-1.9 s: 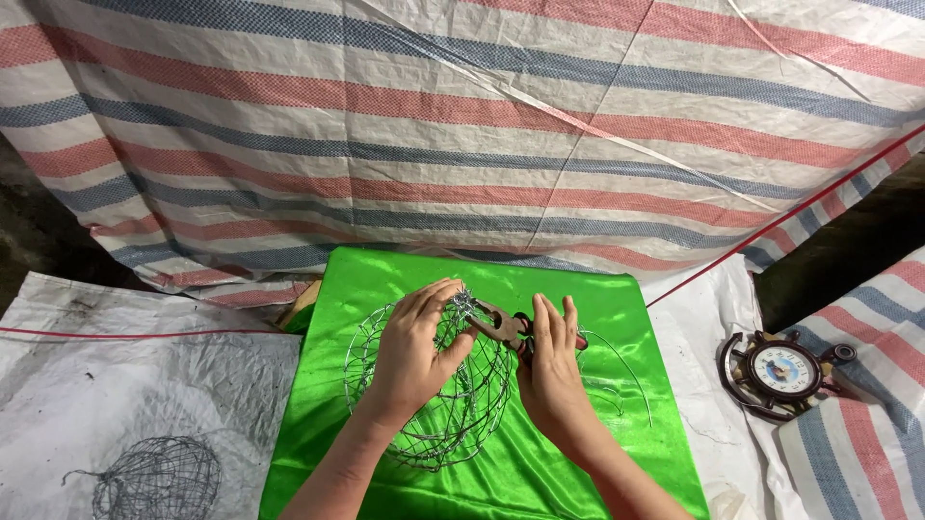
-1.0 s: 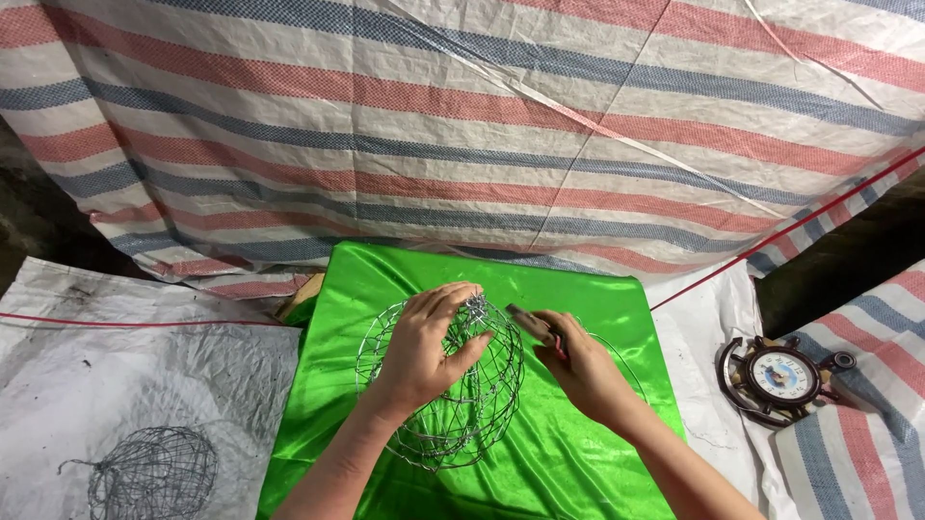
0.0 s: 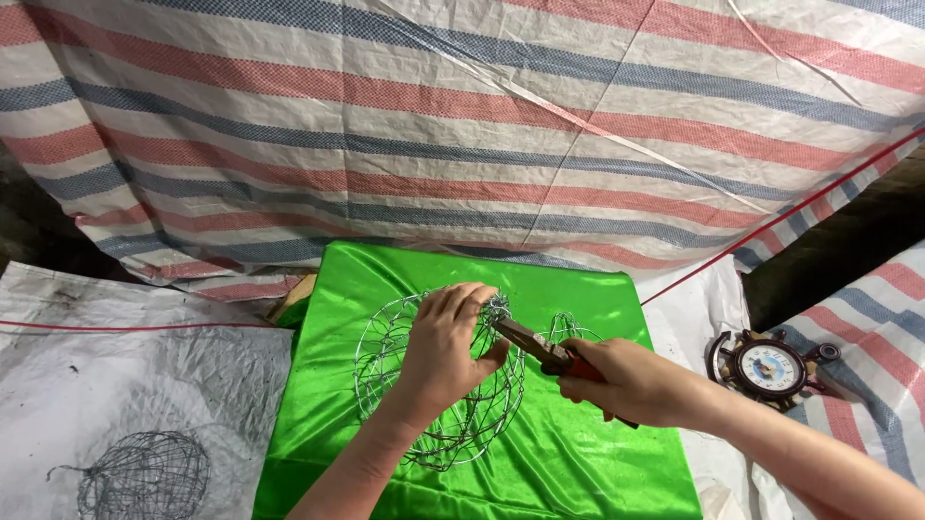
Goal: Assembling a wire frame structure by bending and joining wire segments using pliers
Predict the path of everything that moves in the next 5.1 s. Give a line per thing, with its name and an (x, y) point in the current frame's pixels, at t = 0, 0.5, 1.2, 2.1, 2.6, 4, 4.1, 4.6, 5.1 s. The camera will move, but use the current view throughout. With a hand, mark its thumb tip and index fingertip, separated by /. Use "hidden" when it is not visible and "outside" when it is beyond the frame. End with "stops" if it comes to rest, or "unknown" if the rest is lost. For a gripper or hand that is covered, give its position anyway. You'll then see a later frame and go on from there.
red and black handled pliers: (561, 363) (584, 383) (554, 401) (566, 402) (561, 331) (543, 276) (540, 272) (518, 265) (561, 299)
left hand: (517, 342)/(492, 290) (509, 347)/(496, 295) (495, 338)/(491, 292) (512, 340)/(488, 292) (499, 334)/(482, 288) (491, 327)/(485, 305) (490, 327)/(484, 306) (490, 326)/(484, 302) (474, 311)/(484, 283)
right hand: (559, 388)/(570, 384) (562, 395)/(573, 403) (532, 394)/(522, 410) (557, 424)/(536, 393) (576, 339)/(562, 299) (545, 277)/(533, 249) (542, 274)/(527, 246) (523, 268)/(504, 243) (570, 295)/(554, 265)

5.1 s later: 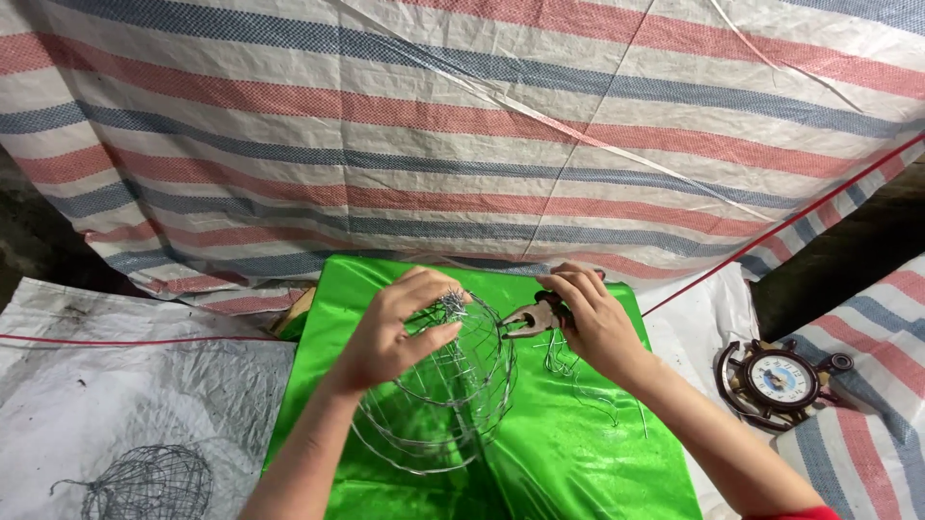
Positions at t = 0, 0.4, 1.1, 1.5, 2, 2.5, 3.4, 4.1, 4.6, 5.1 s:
round silver wire cage: (432, 383) (407, 361) (451, 397) (471, 393) (473, 393) (470, 396) (463, 397) (461, 401) (460, 407) (477, 381)
red and black handled pliers: (552, 312) (563, 328) (568, 400) (521, 425) (530, 411) (528, 421) (542, 416) (558, 430) (575, 439) (610, 432)
left hand: (460, 326)/(471, 297) (418, 294)/(432, 280) (470, 309)/(493, 302) (506, 332)/(527, 308) (508, 371)/(517, 310) (510, 368)/(524, 318) (507, 373)/(527, 341) (503, 359)/(527, 330) (500, 350)/(515, 322) (500, 334)/(513, 296)
right hand: (562, 307)/(544, 278) (543, 346)/(551, 338) (564, 421)/(516, 399) (526, 447)/(468, 431) (535, 425)/(478, 415) (536, 441)/(471, 425) (534, 432)/(503, 440) (566, 451)/(508, 442) (577, 456)/(524, 447) (615, 441)/(567, 417)

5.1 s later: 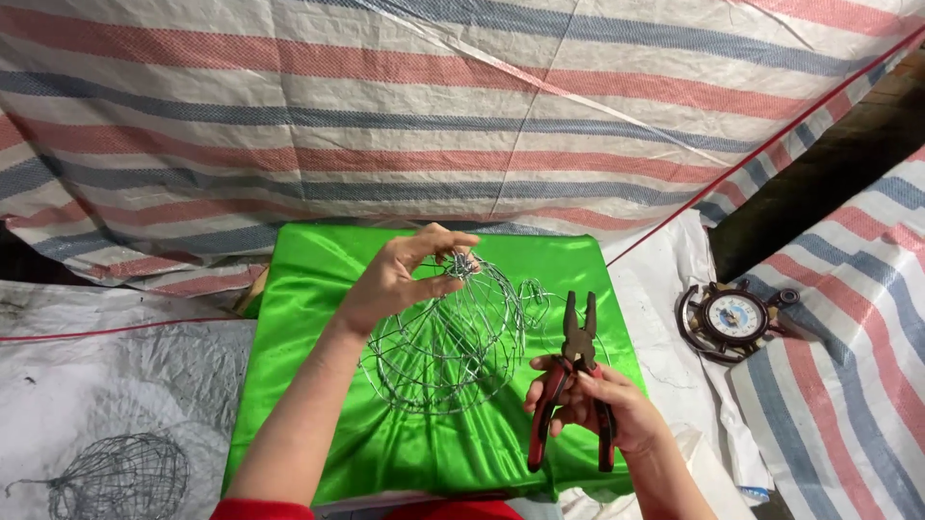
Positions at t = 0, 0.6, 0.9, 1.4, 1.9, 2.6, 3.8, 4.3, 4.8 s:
round silver wire cage: (441, 335) (441, 317) (452, 281) (465, 283) (473, 300) (464, 302) (438, 317) (434, 319) (427, 322)
red and black handled pliers: (575, 374) (551, 381) (540, 394) (531, 381) (527, 378) (520, 386) (513, 357) (511, 340) (502, 334)
left hand: (462, 286)/(473, 247) (431, 249)/(431, 222) (391, 227)/(373, 192) (451, 232)/(415, 228) (468, 263)/(449, 256) (454, 266)/(445, 261) (455, 278)/(465, 240) (461, 271)/(466, 241) (450, 275)/(463, 243)
right hand: (580, 383)/(534, 364) (547, 369)/(530, 371) (535, 384)/(518, 389) (527, 402)/(511, 375) (524, 401)/(513, 376) (507, 408)/(502, 387) (514, 388)/(482, 356) (519, 377)/(481, 341) (510, 361)/(482, 347)

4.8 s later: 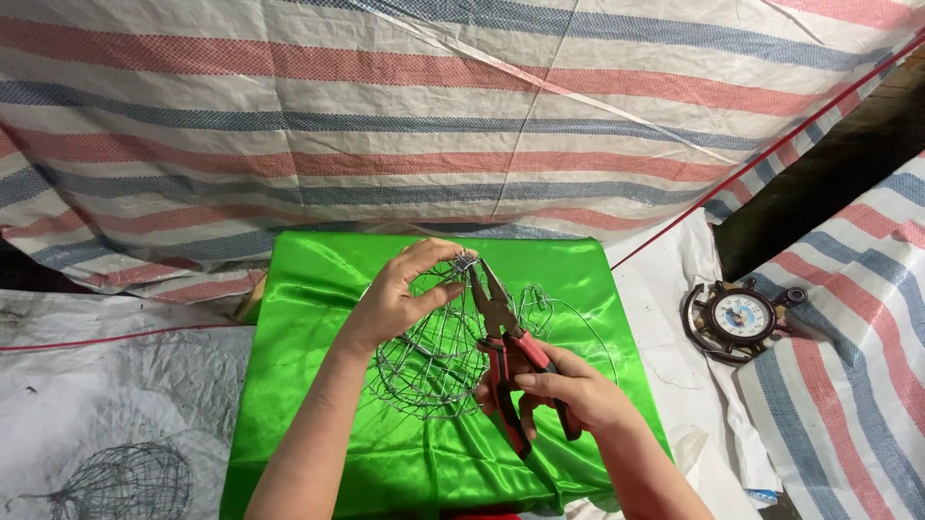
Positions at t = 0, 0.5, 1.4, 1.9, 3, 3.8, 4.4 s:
red and black handled pliers: (510, 350) (517, 350) (525, 364) (535, 353) (531, 356) (535, 352) (524, 350)
left hand: (455, 289)/(469, 256) (472, 291)/(483, 249) (483, 293)/(483, 256) (471, 299)/(479, 269) (470, 302)/(480, 270) (477, 296)/(488, 270) (485, 292)/(493, 267)
right hand: (519, 379)/(489, 363) (514, 376)/(504, 377) (533, 398)/(497, 374) (554, 377)/(519, 370) (551, 373)/(504, 370) (535, 363)/(526, 382) (516, 364)/(508, 371)

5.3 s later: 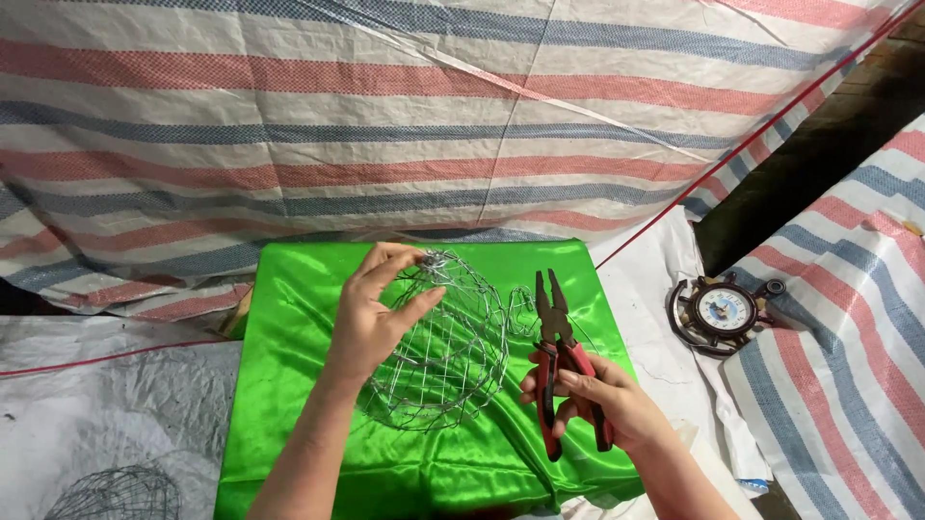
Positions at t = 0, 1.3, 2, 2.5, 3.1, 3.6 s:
round silver wire cage: (432, 342) (437, 368) (436, 375) (438, 372) (435, 392) (438, 387)
red and black handled pliers: (562, 355) (568, 351) (551, 332) (551, 309) (526, 304) (533, 318)
left hand: (439, 295)/(428, 263) (436, 312)/(470, 305) (464, 319)/(452, 281) (434, 313)/(448, 296) (460, 326)/(486, 309) (461, 321)/(488, 311)
right hand: (565, 376)/(534, 360) (571, 374)/(539, 356) (551, 364)/(526, 327) (566, 332)/(560, 276) (540, 330)/(510, 292) (549, 355)/(524, 348)

